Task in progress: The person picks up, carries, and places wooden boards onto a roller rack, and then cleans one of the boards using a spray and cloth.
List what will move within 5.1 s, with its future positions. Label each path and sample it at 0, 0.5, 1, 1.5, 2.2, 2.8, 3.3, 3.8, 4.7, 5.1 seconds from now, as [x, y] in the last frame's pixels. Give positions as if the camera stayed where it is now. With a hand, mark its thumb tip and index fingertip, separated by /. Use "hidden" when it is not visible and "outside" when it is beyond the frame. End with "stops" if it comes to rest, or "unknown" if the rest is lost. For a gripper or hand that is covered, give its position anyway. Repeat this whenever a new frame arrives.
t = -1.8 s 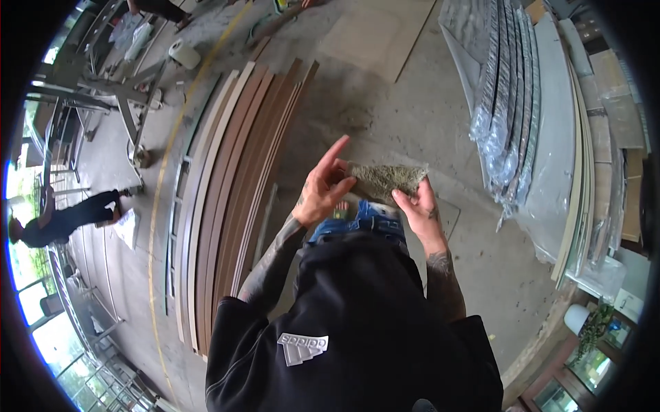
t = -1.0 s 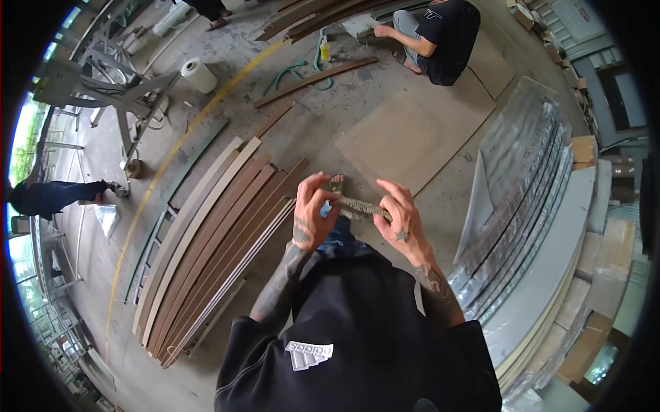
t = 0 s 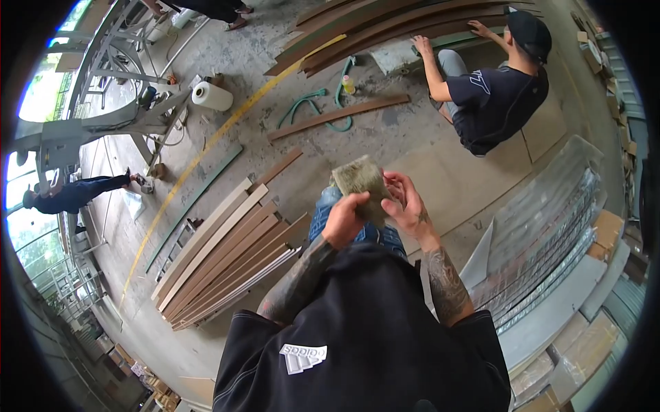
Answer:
grey-green cleaning cloth: [360, 184] [398, 138] [379, 112] [375, 83] [379, 88] [396, 121] [393, 161] [330, 223] [236, 371] [207, 387]
clear plastic bottle with yellow label: [349, 84] [349, 84] [359, 81] [356, 103] [359, 87] [360, 81] [360, 81] [360, 81] hidden hidden
left hand: [365, 195]/[377, 178] [358, 128]/[355, 125] [364, 90]/[357, 76] [365, 100]/[361, 104] [363, 96]/[358, 87] [360, 99]/[349, 84] [313, 173]/[303, 171] [334, 296]/[342, 300] [246, 396]/[245, 393] [221, 392]/[221, 389]
right hand: [385, 195]/[389, 178] [393, 142]/[395, 138] [382, 112]/[381, 114] [382, 84]/[378, 83] [383, 88]/[382, 89] [396, 122]/[394, 123] [395, 166]/[399, 164] [336, 225]/[330, 220] [235, 372]/[237, 369] [201, 386]/[207, 385]

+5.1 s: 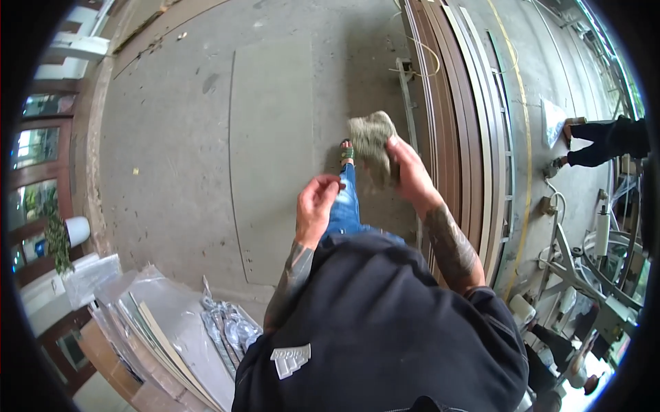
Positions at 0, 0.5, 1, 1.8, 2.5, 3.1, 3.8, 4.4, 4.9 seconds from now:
grey-green cleaning cloth: [372, 140] outside outside outside outside hidden hidden hidden hidden
left hand: [336, 181]/[339, 177] outside outside outside outside outside unknown
right hand: [395, 137]/[371, 132] outside outside outside outside unknown

